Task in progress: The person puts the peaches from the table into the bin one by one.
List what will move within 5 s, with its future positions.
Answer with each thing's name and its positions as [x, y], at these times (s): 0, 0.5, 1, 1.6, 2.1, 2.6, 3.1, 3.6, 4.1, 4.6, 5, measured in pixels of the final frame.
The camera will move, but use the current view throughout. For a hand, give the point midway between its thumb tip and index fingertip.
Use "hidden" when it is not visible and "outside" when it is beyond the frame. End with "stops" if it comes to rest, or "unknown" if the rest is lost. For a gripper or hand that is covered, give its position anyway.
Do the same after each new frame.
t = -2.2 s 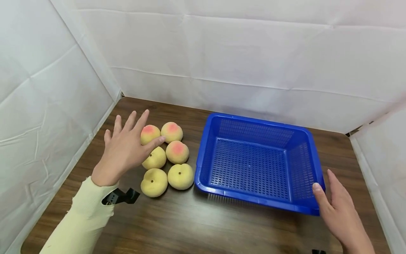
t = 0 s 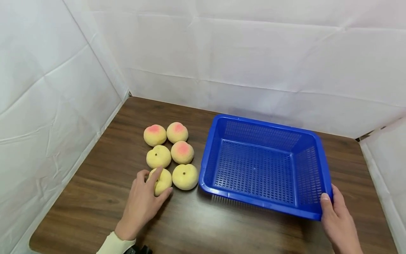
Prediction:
yellow peach: [159, 181] [159, 181] [160, 181] [160, 180] [160, 181] [159, 181] [157, 181] [155, 180] [152, 179] [149, 180] [147, 178]
left hand: [170, 176] [171, 177] [171, 175] [172, 175] [172, 175] [171, 176] [169, 176] [167, 174] [164, 173] [162, 173] [160, 171]

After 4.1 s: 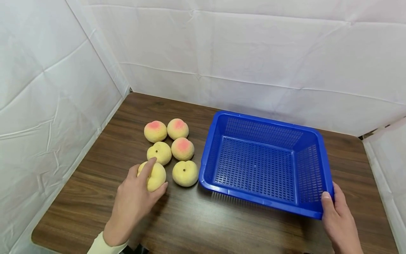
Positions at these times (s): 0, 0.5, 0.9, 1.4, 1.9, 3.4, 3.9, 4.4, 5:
yellow peach: [152, 176] [149, 177] [147, 175] [144, 174] [142, 172] [154, 161] [161, 157] [170, 154] [178, 149]
left hand: [164, 170] [162, 170] [160, 168] [158, 166] [157, 163] [169, 156] [175, 152] [184, 150] [192, 147]

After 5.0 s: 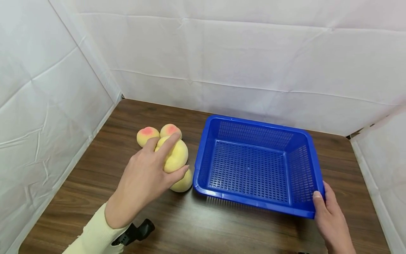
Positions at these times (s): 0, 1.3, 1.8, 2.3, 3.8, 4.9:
yellow peach: [171, 154] [183, 143] [192, 138] [199, 134] [218, 124] [226, 122]
left hand: [185, 151] [198, 139] [206, 136] [212, 133] [229, 126] [236, 124]

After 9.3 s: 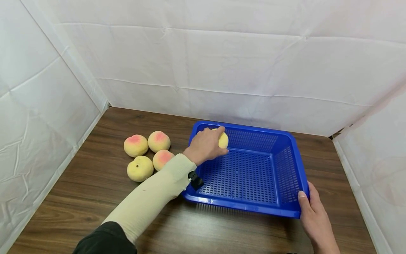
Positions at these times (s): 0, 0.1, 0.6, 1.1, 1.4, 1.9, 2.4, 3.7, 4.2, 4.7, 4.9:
yellow peach: [218, 140] [217, 140] [215, 141] [214, 143] [214, 143] [215, 145] [215, 147] [213, 149] stops

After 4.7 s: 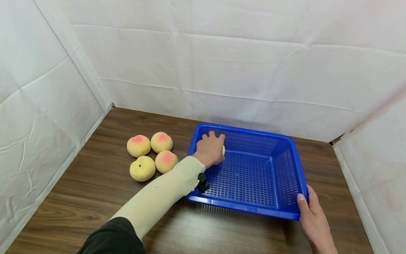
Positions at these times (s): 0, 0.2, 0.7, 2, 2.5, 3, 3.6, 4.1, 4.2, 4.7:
left hand: [225, 146] [225, 145] [225, 142] [220, 141] [210, 140] [198, 140] [185, 143] [167, 149] [165, 150] [153, 157]

